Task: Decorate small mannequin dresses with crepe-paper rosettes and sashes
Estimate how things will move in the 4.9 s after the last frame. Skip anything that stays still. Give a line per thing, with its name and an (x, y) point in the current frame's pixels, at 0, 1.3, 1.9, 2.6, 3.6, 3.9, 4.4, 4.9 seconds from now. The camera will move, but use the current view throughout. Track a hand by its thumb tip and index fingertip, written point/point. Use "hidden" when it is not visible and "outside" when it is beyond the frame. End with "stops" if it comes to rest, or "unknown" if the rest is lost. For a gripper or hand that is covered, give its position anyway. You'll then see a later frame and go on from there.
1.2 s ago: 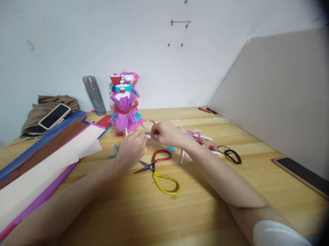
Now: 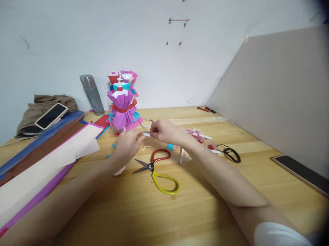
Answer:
white tape roll: (146, 135) (148, 140) (149, 140) (153, 136) (153, 128) (154, 131) (158, 130) (154, 128)
left hand: (143, 136)/(142, 137) (144, 141)/(144, 144) (148, 143)/(146, 143) (146, 141)/(147, 142) (146, 133)/(144, 135) stops
right hand: (154, 134)/(151, 137) (152, 137)/(149, 139) (151, 138)/(152, 139) (156, 123)/(153, 123) (167, 126)/(168, 128) (157, 119)/(156, 126) (158, 116)/(163, 127) (157, 116)/(162, 126)

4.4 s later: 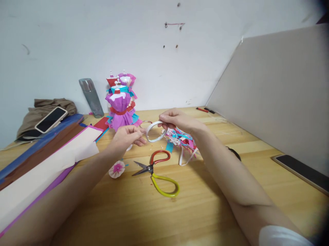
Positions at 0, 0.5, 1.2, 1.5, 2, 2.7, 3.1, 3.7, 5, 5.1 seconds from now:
left hand: (145, 135)/(142, 137) (145, 135)/(142, 138) (147, 135)/(146, 138) (142, 137)/(145, 140) (140, 140)/(140, 144) (151, 139)/(147, 143) (149, 134)/(145, 139) (148, 134)/(147, 139) (151, 137)/(151, 140) (151, 136)/(151, 140)
right hand: (155, 117)/(161, 128) (155, 117)/(160, 127) (158, 119)/(167, 125) (157, 121)/(166, 126) (151, 125)/(162, 130) (155, 123)/(166, 128) (160, 110)/(162, 124) (158, 116)/(158, 122) (156, 149)/(160, 153) (157, 168)/(155, 160)

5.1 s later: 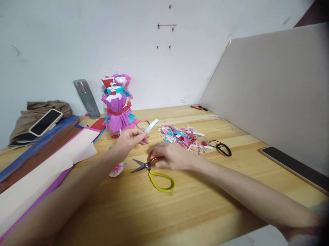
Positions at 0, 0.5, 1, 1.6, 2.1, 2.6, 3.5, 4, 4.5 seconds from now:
red and yellow scissors: (151, 169) (160, 166) (169, 153) (166, 151) (165, 150) (162, 152) (167, 170) (157, 196) (149, 190)
white tape roll: (151, 126) (150, 128) (151, 129) (156, 133) (158, 134) (157, 132) (149, 134) (150, 131) (151, 128)
left hand: (148, 135)/(148, 139) (148, 136)/(147, 138) (149, 136)/(148, 138) (154, 140)/(151, 145) (155, 141)/(153, 146) (155, 141)/(152, 146) (150, 144)/(146, 149) (149, 141)/(148, 145) (149, 139)/(148, 144)
right hand: (155, 165)/(153, 157) (170, 170)/(158, 162) (181, 155)/(167, 160) (174, 153)/(164, 158) (171, 152)/(164, 156) (161, 153)/(159, 155) (172, 175)/(165, 167) (162, 209)/(154, 192) (142, 170)/(140, 174)

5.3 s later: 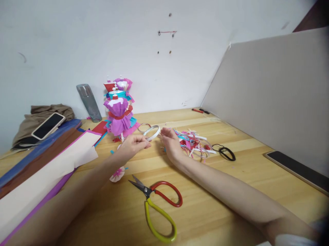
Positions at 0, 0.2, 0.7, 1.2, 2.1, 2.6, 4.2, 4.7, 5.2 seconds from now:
white tape roll: (152, 133) (151, 136) (151, 148) (147, 149) stops
pale pink paper rosette: (117, 174) (117, 174) (117, 174) (117, 174) (117, 174) (116, 174) (121, 169) stops
turquoise crepe-paper sash: (112, 152) (112, 152) (112, 152) (112, 152) (112, 152) (112, 152) (112, 152) (117, 149) (131, 134)
left hand: (150, 143)/(148, 148) (150, 147)/(147, 152) (149, 151)/(145, 155) (150, 146)/(148, 151) (151, 147)/(147, 160) (116, 167)/(108, 175) unknown

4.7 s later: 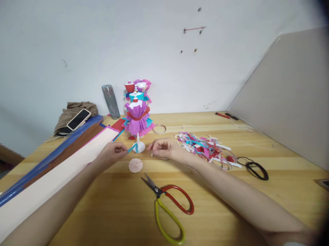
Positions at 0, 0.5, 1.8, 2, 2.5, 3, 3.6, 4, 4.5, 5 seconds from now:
turquoise crepe-paper sash: (134, 147) (150, 137) (136, 125) (134, 125) (134, 127) (140, 158) stops
left hand: (128, 153)/(126, 155) (142, 145)/(139, 146) (139, 118)/(139, 117) (138, 119)/(138, 118) (137, 119)/(139, 118) (137, 120)/(138, 118) (135, 119)/(135, 113) stops
right hand: (151, 154)/(155, 156) (153, 134)/(158, 135) (144, 122)/(146, 125) (144, 121)/(144, 125) (143, 121)/(142, 125) (144, 119)/(145, 123) (141, 121)/(143, 125) (139, 120)/(140, 124) (141, 120)/(142, 125) (142, 120)/(143, 125)

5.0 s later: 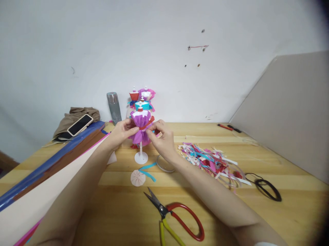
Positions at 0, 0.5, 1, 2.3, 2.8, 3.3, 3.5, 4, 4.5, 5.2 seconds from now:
turquoise crepe-paper sash: (145, 170) (147, 174) (145, 172) (144, 140) (139, 145) (140, 140) (141, 139) (142, 134) (143, 134) (144, 132)
left hand: (141, 129)/(141, 123) (137, 126)/(138, 120) (129, 119)/(132, 115) (132, 151)/(130, 158) (137, 145)/(132, 152) (139, 140)/(134, 148) (140, 138)/(137, 145) (142, 134)/(140, 141) (139, 132)/(137, 140) (139, 134)/(135, 142)
right hand: (148, 130)/(149, 135) (154, 176)/(154, 180) (155, 174)/(156, 178) (153, 129)/(154, 131) (146, 130)/(147, 134) (146, 129)/(149, 135) (146, 128)/(151, 134) (145, 129)/(149, 126) (144, 129)/(148, 124) (149, 129)/(150, 130)

